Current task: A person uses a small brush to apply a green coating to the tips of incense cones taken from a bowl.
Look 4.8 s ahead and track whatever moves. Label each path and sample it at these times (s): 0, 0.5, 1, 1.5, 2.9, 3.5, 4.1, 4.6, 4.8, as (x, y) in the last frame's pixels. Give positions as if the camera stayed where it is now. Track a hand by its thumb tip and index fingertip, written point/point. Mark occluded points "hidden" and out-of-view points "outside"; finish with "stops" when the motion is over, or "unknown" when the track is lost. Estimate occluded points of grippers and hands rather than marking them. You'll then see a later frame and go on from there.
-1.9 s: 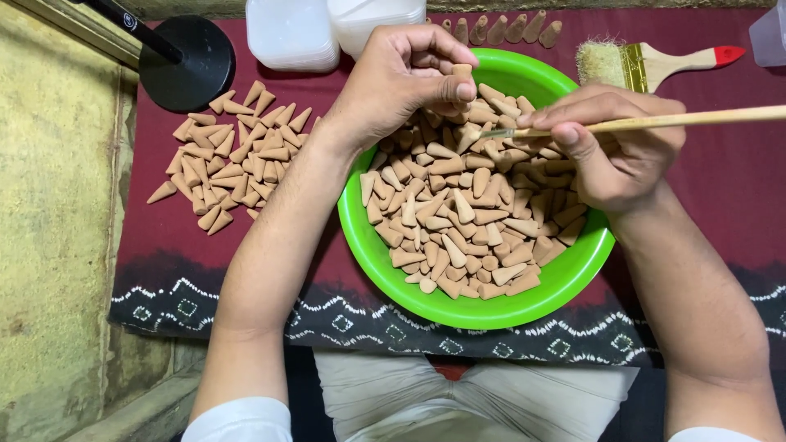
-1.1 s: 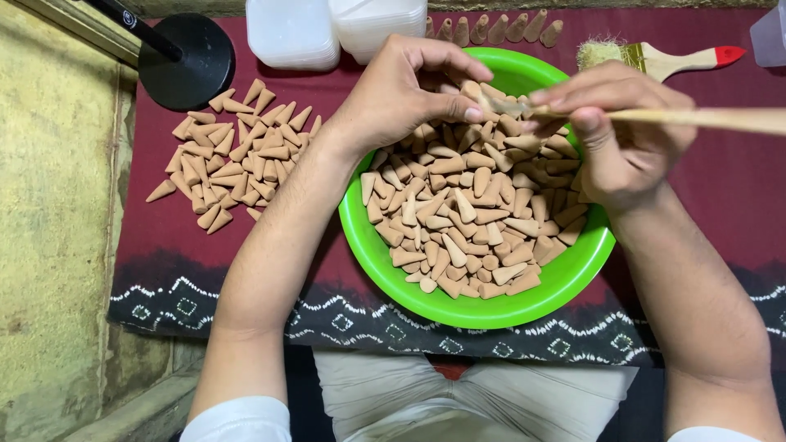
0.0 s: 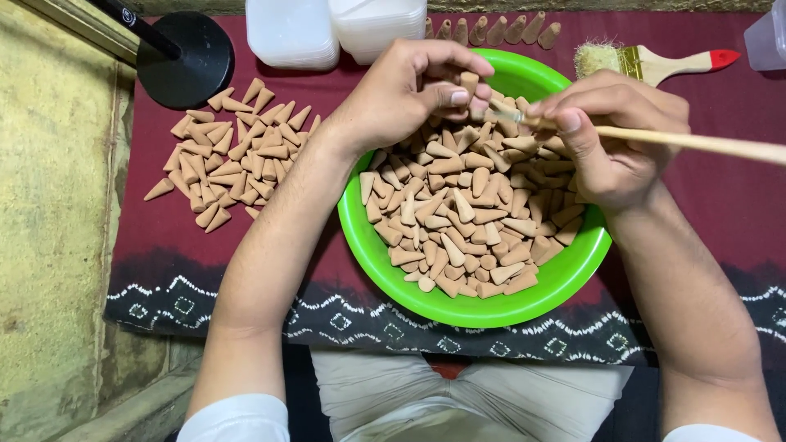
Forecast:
thin long-handled paintbrush: (645, 136) (635, 176) (637, 170) (634, 161) (634, 158) (635, 152) (634, 158) (637, 158) (640, 163)
left hand: (469, 93)/(491, 73) (477, 95)/(486, 61) (477, 97)/(487, 63) (478, 92)/(488, 60) (484, 102)/(479, 79) (481, 100)/(487, 69) (475, 91)/(481, 53) (484, 106)/(477, 84) (480, 107)/(471, 83)
right hand: (556, 106)/(544, 111) (543, 118)/(525, 123) (563, 117)/(543, 124) (544, 112)/(539, 115) (553, 110)/(548, 107) (563, 108)/(552, 107) (555, 114)/(546, 112) (565, 115)/(546, 117) (575, 114)/(553, 119)

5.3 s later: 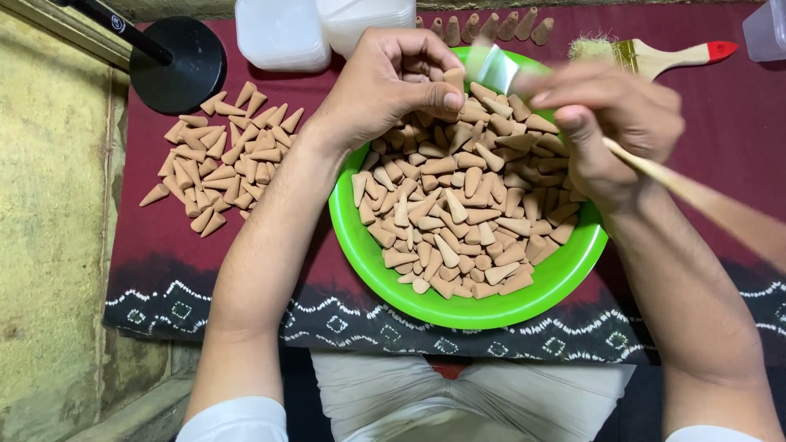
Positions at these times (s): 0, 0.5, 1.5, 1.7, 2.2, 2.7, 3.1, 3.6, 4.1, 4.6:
thin long-handled paintbrush: (639, 162) (639, 167) (626, 164) (629, 170) (622, 153) (622, 155) (625, 154) (622, 150) (616, 158) (621, 151)
tan incense cone: (454, 81) (453, 81) (457, 80) (459, 83) (459, 91) (459, 95) (457, 98) (458, 97) (458, 93) (461, 86)
left hand: (469, 103)/(459, 83) (469, 97)/(467, 77) (465, 95)/(473, 69) (465, 99)/(477, 68) (468, 101)/(482, 82) (472, 114)/(468, 87) (474, 119)/(464, 96) (474, 118)/(464, 94) (474, 111)/(463, 91) (469, 97)/(474, 75)
right hand: (564, 113)/(535, 108) (551, 137)/(527, 130) (534, 132)/(525, 124) (545, 127)/(535, 117) (546, 132)/(522, 133) (573, 132)/(534, 125) (594, 135)/(541, 121) (576, 138)/(530, 116) (570, 142)/(523, 121) (582, 127)/(535, 98)

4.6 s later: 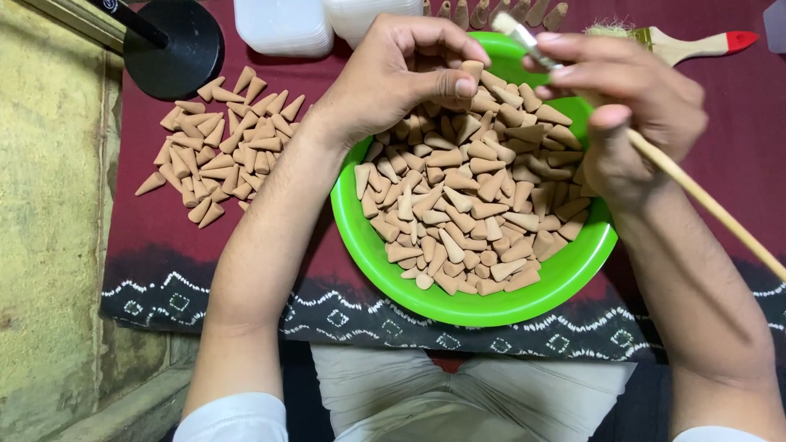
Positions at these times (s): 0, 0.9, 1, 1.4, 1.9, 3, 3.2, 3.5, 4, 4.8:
thin long-handled paintbrush: (643, 145) (635, 137) (638, 144) (645, 147) (695, 159) (721, 124) (711, 126) (701, 128) (689, 115) (702, 116)
tan incense cone: (472, 72) (472, 73) (469, 70) (472, 75) (478, 76) (478, 78) (477, 81) (475, 85) (479, 85) (481, 89)
left hand: (480, 85)/(486, 61) (471, 70)/(498, 35) (472, 67)/(494, 32) (476, 76)/(494, 36) (482, 82)/(492, 54) (484, 86)/(492, 65) (483, 92)/(494, 64) (482, 89)/(497, 65) (482, 90)/(495, 72) (484, 92)/(497, 74)
right hand: (603, 118)/(551, 86) (575, 100)/(535, 99) (593, 101)/(545, 90) (584, 107)/(542, 95) (583, 80)/(538, 92) (519, 85)/(516, 81) (522, 85)/(514, 84) (522, 93)/(511, 90) (524, 94)/(509, 97) (524, 95)/(509, 110)

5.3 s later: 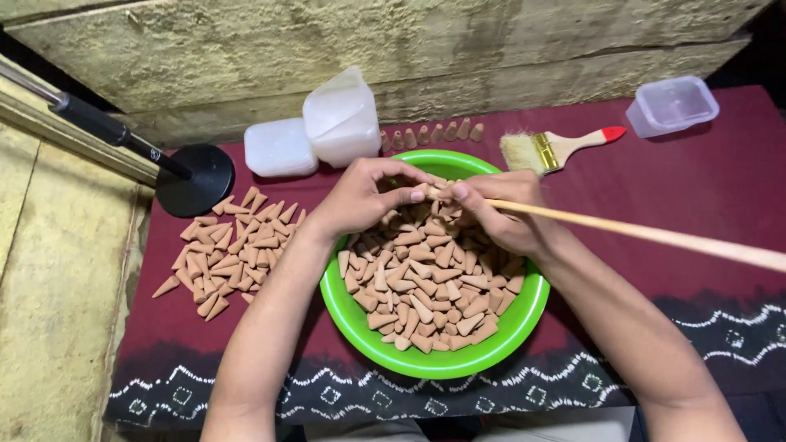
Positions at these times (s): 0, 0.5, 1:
thin long-handled paintbrush: (608, 225) (564, 242) (544, 237)
tan incense cone: (429, 192) (427, 181) (398, 140)
left hand: (430, 195)/(436, 179) (417, 172)/(427, 170) (400, 155)/(406, 137)
right hand: (452, 184)/(444, 204) (449, 170)/(434, 166) (448, 173)/(439, 163)

